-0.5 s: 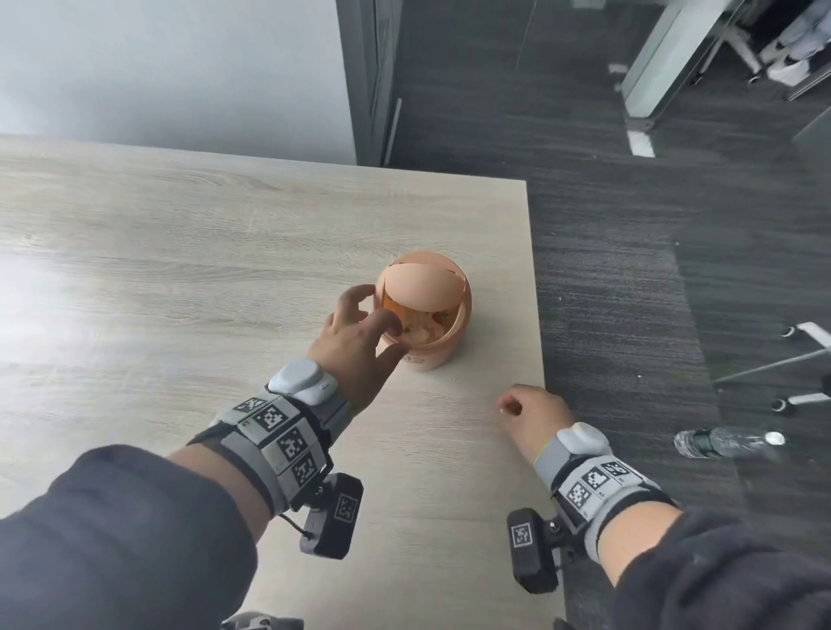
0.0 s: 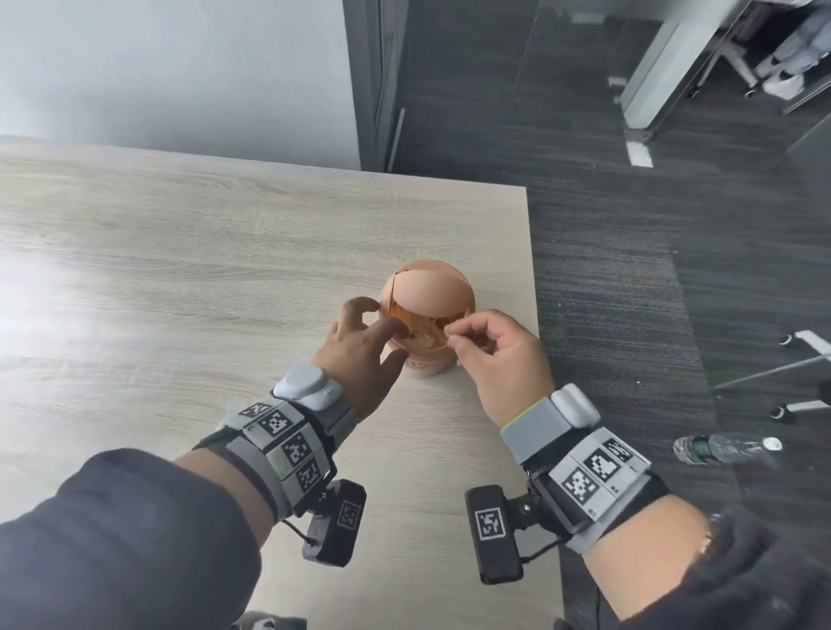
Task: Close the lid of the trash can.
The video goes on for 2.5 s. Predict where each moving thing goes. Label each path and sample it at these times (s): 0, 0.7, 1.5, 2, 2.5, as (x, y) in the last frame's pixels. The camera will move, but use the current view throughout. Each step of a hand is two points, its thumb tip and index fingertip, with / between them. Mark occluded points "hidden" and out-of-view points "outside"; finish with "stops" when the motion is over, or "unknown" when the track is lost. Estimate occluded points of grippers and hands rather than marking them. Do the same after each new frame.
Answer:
small peach trash can with swing lid: (428, 316) (428, 316) (428, 316) (429, 321) (454, 350)
left hand: (403, 353)/(402, 335) (402, 368)/(404, 337) (402, 373)/(406, 336) (424, 389)/(440, 340) (429, 393)/(434, 375)
right hand: (454, 339)/(450, 334) (504, 418)/(506, 427) (456, 345)/(446, 335) (448, 311)/(458, 322) (480, 317)/(480, 342)

